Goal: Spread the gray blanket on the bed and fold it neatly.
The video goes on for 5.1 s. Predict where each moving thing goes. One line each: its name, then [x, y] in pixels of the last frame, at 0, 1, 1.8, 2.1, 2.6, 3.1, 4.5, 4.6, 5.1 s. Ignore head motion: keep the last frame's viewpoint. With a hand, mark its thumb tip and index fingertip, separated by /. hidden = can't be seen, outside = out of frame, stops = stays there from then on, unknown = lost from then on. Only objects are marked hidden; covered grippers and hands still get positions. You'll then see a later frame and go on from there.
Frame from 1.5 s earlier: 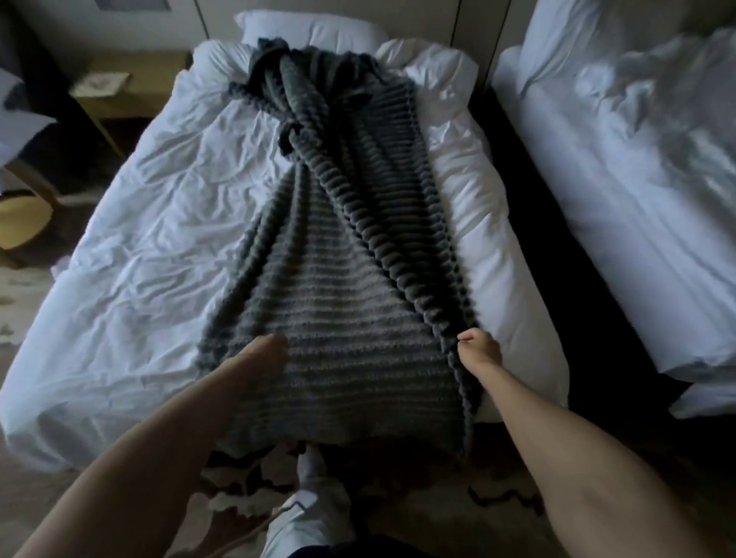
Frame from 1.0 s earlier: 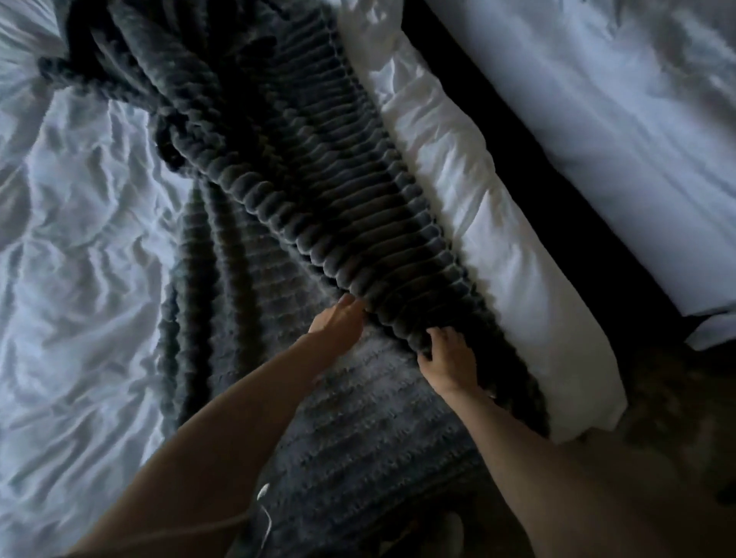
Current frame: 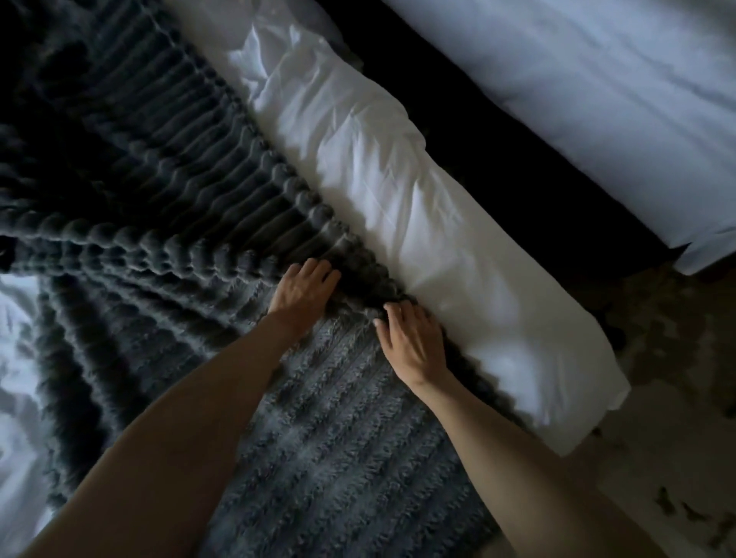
gray ribbed blanket: [247, 299] [263, 262] [199, 252] [162, 207] [124, 207] [156, 205] [165, 258] [151, 255] [117, 321]
left hand: [316, 305]/[328, 285] [312, 206]/[313, 193] [312, 213]/[320, 177] [195, 262]/[186, 226] [83, 261]/[85, 260] [100, 271]/[110, 253] [56, 422]/[32, 428] [53, 441]/[43, 446] [84, 531]/[50, 539]
right hand: [381, 322]/[392, 318] [379, 278]/[392, 285] [373, 257]/[384, 231] [281, 227]/[264, 194] [186, 198]/[156, 179] [247, 167]/[260, 156] [186, 263]/[178, 249] [153, 313]/[148, 307] [111, 523]/[86, 483]

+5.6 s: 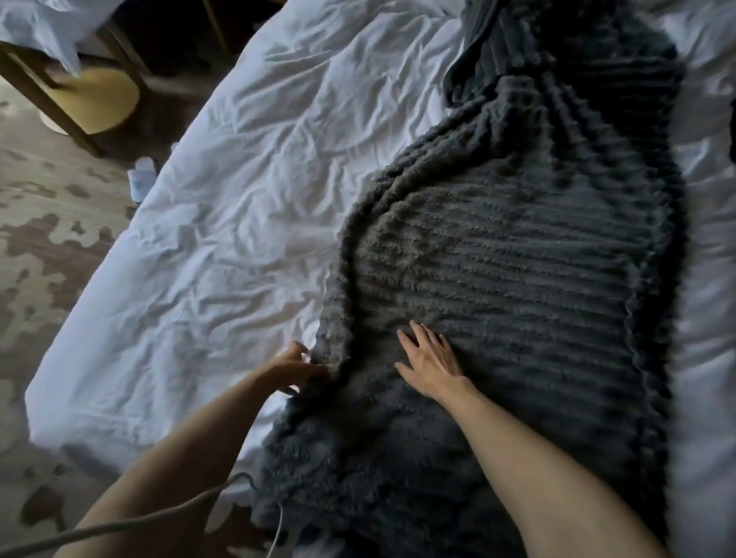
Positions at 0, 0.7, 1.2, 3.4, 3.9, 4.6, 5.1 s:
gray ribbed blanket: [506, 265] [518, 246] [530, 184] [511, 213] [516, 253] [525, 327] [538, 263]
left hand: [331, 365]/[312, 360] [329, 332]/[312, 324] [387, 178]/[386, 174] unknown
right hand: [395, 361]/[399, 327] [417, 330]/[415, 322] [449, 210]/[456, 196] [714, 227]/[726, 231] unknown

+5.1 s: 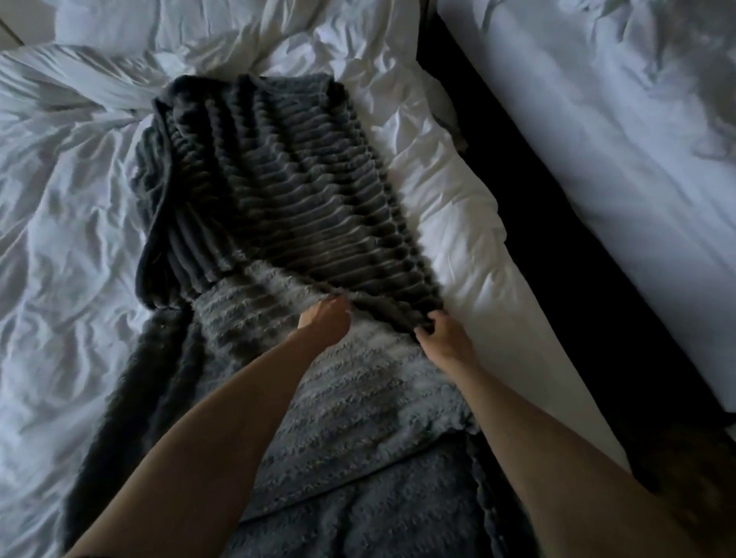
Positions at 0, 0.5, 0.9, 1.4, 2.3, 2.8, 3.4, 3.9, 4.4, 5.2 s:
gray ribbed blanket: [287, 316] [337, 318] [331, 302] [313, 308] [251, 316] [302, 278] [352, 276] [352, 287] [288, 283] [273, 274]
left hand: [345, 311]/[347, 305] [394, 307]/[399, 291] [376, 282]/[368, 274] [288, 287]/[285, 276] [161, 228]/[168, 219] [267, 158]/[270, 149] [406, 242]/[420, 236] [386, 217]/[397, 203] [256, 294]/[233, 255] [175, 273]/[169, 269]
right hand: [419, 325]/[430, 314] [444, 322]/[442, 318] [441, 334]/[442, 324] [445, 343]/[445, 334] [371, 302]/[375, 273] [430, 293]/[437, 281] [430, 271]/[431, 276] [420, 294]/[433, 290] [325, 267]/[326, 251] [333, 224]/[343, 211]

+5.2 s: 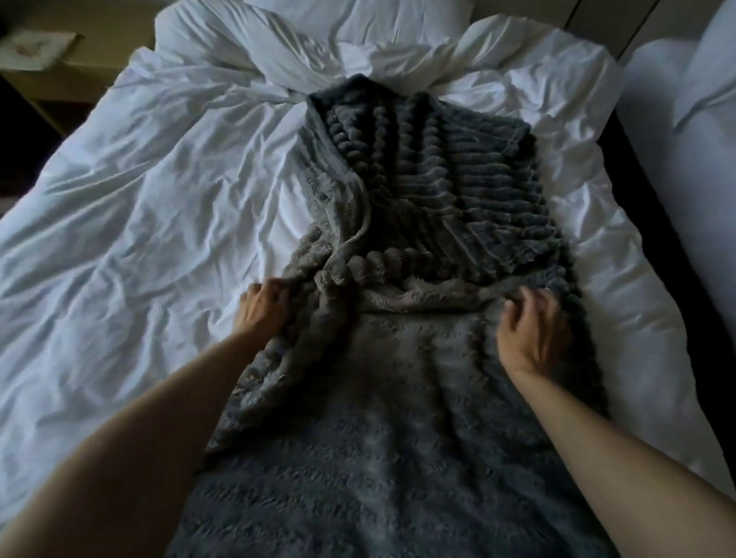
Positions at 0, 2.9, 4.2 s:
gray ribbed blanket: [408, 339] outside outside
left hand: [289, 290]/[280, 280] outside outside
right hand: [508, 307]/[523, 293] outside outside

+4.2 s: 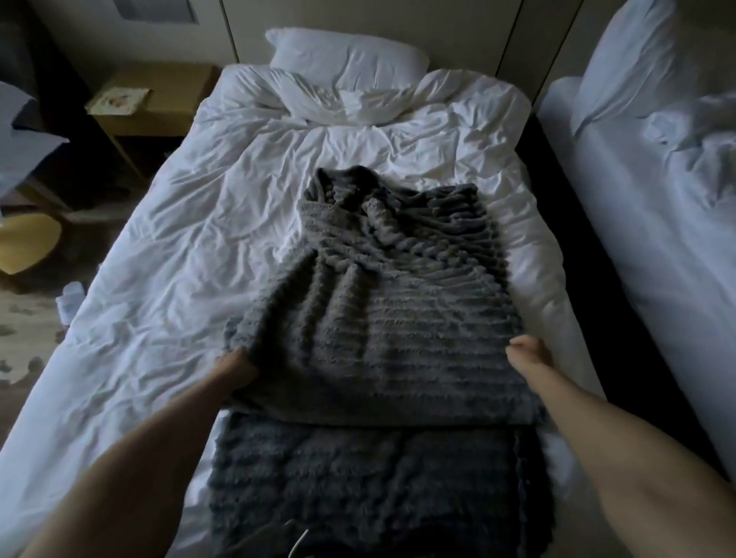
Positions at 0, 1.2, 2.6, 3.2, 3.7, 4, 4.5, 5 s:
gray ribbed blanket: [385, 368] [451, 300] [422, 281] [403, 289] [379, 320] [366, 325] [352, 322] [335, 319]
left hand: [258, 364]/[248, 354] [471, 262]/[473, 250] [410, 246]/[411, 236] [381, 254]/[376, 251] [341, 297]/[335, 293] [343, 288]/[336, 281] [327, 285]/[323, 272] [315, 271]/[326, 266]
right hand: [511, 349]/[511, 344] [516, 308]/[516, 312] [467, 205]/[481, 203] [423, 218]/[424, 220] [362, 299]/[362, 276] [356, 291]/[362, 292] [354, 279]/[358, 272] [316, 286]/[321, 275]

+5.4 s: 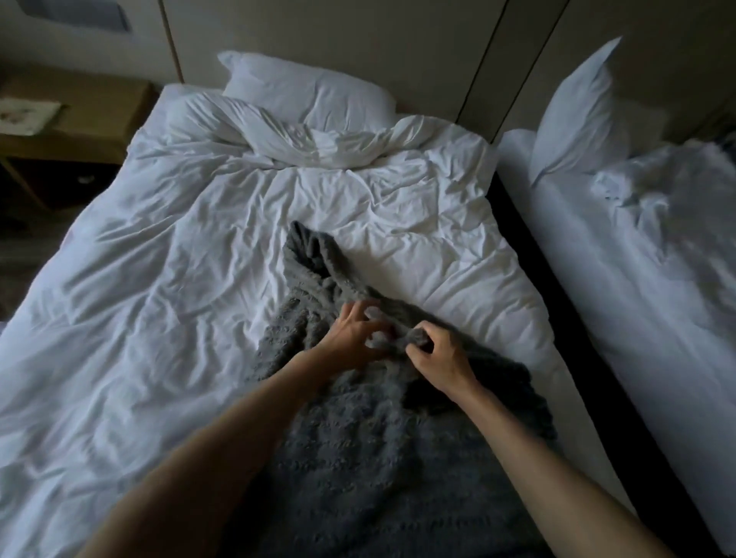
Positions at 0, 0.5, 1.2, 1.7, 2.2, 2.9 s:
gray ribbed blanket: [379, 426] [486, 431] [540, 456] [481, 442] [460, 465] [455, 462]
left hand: [388, 354]/[390, 329] [514, 328]/[499, 309] [513, 360]/[486, 328] [369, 296]/[368, 275] [369, 279]/[363, 267] [385, 313]/[380, 288]
right hand: [409, 346]/[413, 348] [547, 340]/[552, 325] [696, 304]/[681, 306] [672, 297]/[656, 275] [601, 275]/[588, 272] [497, 283]/[492, 270]

